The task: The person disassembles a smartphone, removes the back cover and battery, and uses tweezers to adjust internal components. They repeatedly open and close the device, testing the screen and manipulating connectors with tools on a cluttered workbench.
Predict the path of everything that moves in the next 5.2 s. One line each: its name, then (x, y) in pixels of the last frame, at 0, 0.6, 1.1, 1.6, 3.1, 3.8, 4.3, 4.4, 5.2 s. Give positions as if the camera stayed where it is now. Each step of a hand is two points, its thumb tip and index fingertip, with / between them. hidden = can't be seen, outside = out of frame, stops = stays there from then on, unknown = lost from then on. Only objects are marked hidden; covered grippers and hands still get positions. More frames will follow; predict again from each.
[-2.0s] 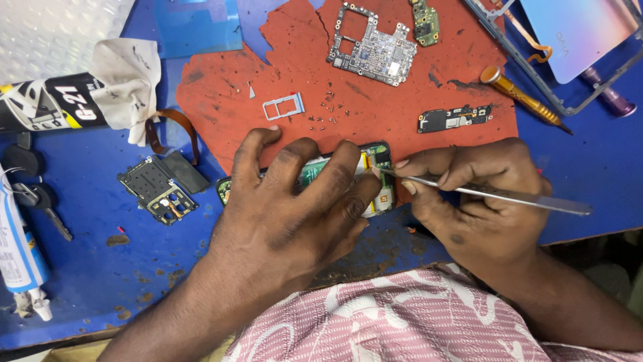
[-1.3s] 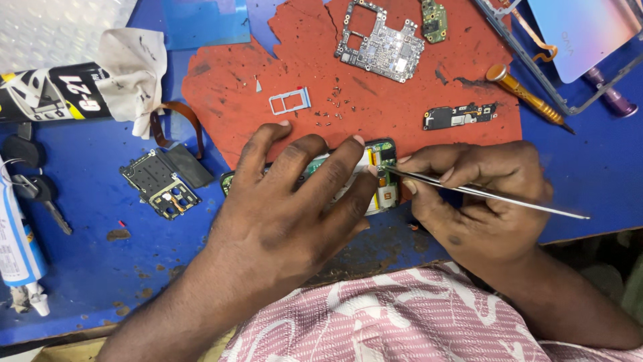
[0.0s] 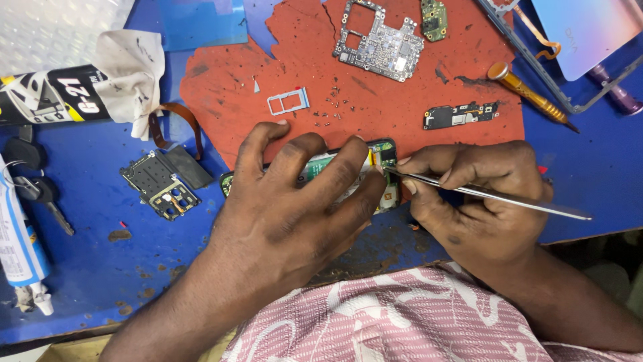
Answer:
metal tweezers: (488, 194) (496, 187) (492, 191) (492, 193) (497, 184) (546, 181) (556, 182) (556, 181) (527, 200)
right hand: (409, 179)/(458, 166) (423, 179)/(465, 165) (420, 180)/(462, 169) (413, 183)/(457, 168) (420, 174)/(463, 164) (469, 164)/(519, 163) (494, 163)/(541, 169) (492, 163)/(533, 169) (448, 185)/(483, 172)

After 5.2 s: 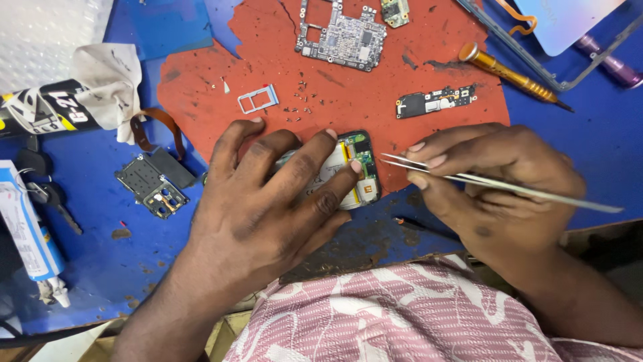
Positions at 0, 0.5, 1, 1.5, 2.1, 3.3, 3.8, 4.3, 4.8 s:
opened smartphone: (291, 175) (286, 175) (284, 177) (283, 177) (279, 196) (261, 239) (261, 239) (261, 239) (282, 212)
metal tweezers: (500, 185) (464, 185) (464, 189) (468, 185) (619, 180) (516, 231) (512, 228) (524, 233) (431, 293)
black speaker module: (436, 102) (436, 102) (436, 102) (436, 102) (436, 102) (378, 202) (371, 194) (382, 216) (399, 177)
left hand: (341, 222)/(353, 171) (338, 222)/(342, 172) (339, 222)/(344, 172) (339, 223)/(344, 172) (340, 237)/(341, 187) (316, 222)/(321, 217) (309, 221)/(327, 201) (317, 237)/(340, 223) (318, 221)/(318, 191)
right hand: (421, 175)/(452, 159) (391, 175)/(419, 169) (391, 180)/(413, 167) (396, 174)/(423, 170) (542, 163)/(531, 151) (411, 232)/(406, 204) (402, 221)/(401, 200) (405, 230)/(415, 215) (406, 209)/(416, 218)

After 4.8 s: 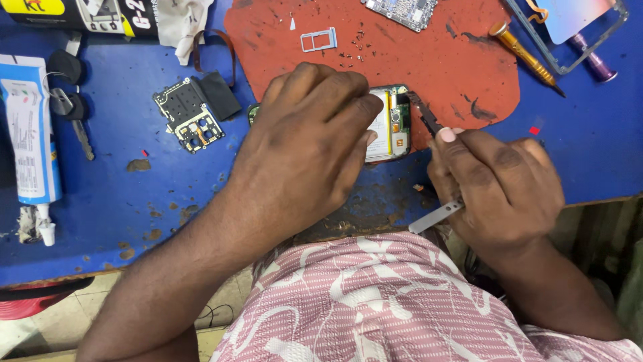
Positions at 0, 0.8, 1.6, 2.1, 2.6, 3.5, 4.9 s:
opened smartphone: (334, 127) (337, 128) (337, 130) (336, 131) (335, 130) (331, 122) outside
metal tweezers: (452, 208) (425, 206) (458, 182) (460, 144) (441, 166) (438, 199) (581, 212)
black speaker module: (427, 117) (405, 116) (406, 124) (405, 125) (405, 127) (408, 119) hidden
left hand: (363, 140)/(374, 106) (367, 173)/(381, 92) (371, 174)/(383, 94) (373, 174)/(380, 94) (372, 173)/(380, 94) (380, 155)/(391, 124) unknown
right hand: (433, 141)/(449, 139) (404, 164)/(400, 142) (419, 137)/(417, 116) (408, 138)/(407, 101) (409, 145)/(412, 127) (425, 170)/(408, 158) (477, 62)/(602, 6)

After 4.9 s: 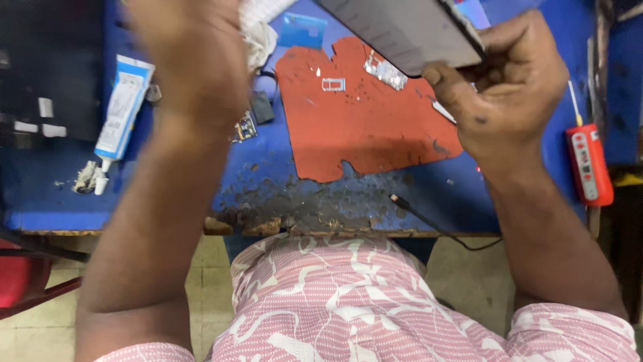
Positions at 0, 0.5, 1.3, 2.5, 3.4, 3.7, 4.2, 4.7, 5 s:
opened smartphone: (402, 22) outside (361, 10) (361, 7) (378, 1) (376, 4) (366, 4) (364, 6) (360, 11)
right hand: (424, 74)/(468, 55) (380, 73)/(395, 62) (369, 99)/(386, 54) (374, 97)/(397, 51) (381, 94)/(410, 41) (380, 94)/(409, 40) (379, 94)/(405, 43) (377, 95)/(404, 45) (375, 100)/(401, 48)

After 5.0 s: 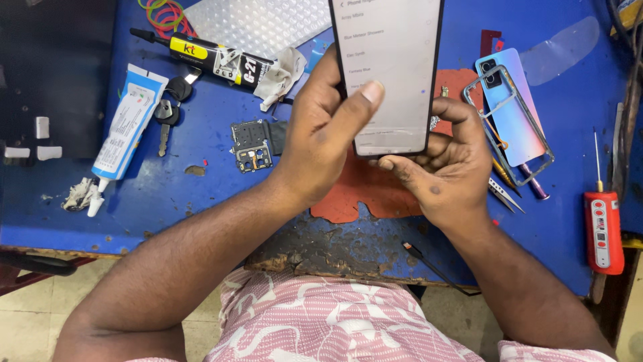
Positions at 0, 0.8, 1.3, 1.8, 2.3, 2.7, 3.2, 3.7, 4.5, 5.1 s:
opened smartphone: (388, 68) (377, 60) (351, 98) (361, 108) (363, 117) (366, 109) (410, 59) (398, 64) (396, 67) (387, 86)
black speaker module: hidden hidden (421, 143) (431, 158) (434, 168) (431, 155) hidden hidden hidden hidden
left hand: (373, 95)/(380, 62) (402, 133)/(370, 53) (413, 173)/(386, 32) (419, 189)/(400, 77) (419, 203)/(404, 97) (418, 183)/(396, 79) (393, 122)/(395, 61) (368, 92)/(388, 64) (369, 100)/(388, 61) (306, 65)/(326, 45)
right hand: (391, 155)/(424, 108) (401, 145)/(440, 108) (409, 202)/(445, 126) (411, 213)/(438, 136) (409, 206)/(440, 147) (421, 190)/(435, 136) (485, 124)/(419, 117) (479, 126)/(412, 120) (481, 129)/(418, 136) (482, 156)/(444, 130)

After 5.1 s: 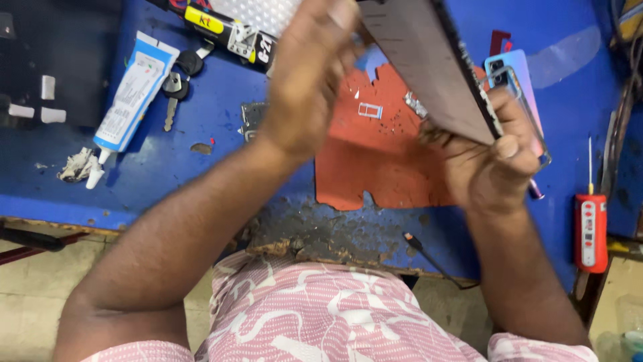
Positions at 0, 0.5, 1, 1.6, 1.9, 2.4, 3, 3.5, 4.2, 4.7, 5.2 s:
opened smartphone: (427, 58) (361, 167) (369, 162) (366, 166) (364, 166) (364, 165) stops
black speaker module: hidden (416, 178) (419, 168) (416, 167) (415, 167) (416, 166) (423, 164) (423, 164) hidden hidden hidden
blue-grey phone midframe: (519, 113) (519, 113) (519, 113) (519, 113) (519, 113) (519, 113) (519, 113) (494, 103) (370, 146) (359, 152) (358, 150)
left hand: (335, 29)/(358, 8) outside/(255, 24) (279, 40)/(287, 44) (317, 41)/(295, 76) (349, 73)/(338, 70) (380, 112)/(422, 88) (369, 100)/(409, 74) (367, 76)/(402, 50) (260, 154)/(270, 150) (302, 210)/(318, 180) (300, 203)/(316, 174)
right hand: (511, 141)/(468, 113) (397, 199)/(425, 164) (411, 195)/(425, 159) (416, 189)/(425, 163) (415, 192)/(420, 168) (412, 192)/(418, 165) (429, 188)/(440, 165) (485, 142)/(513, 102) (384, 196)/(378, 170) (376, 194)/(360, 175) (378, 198)/(367, 177)

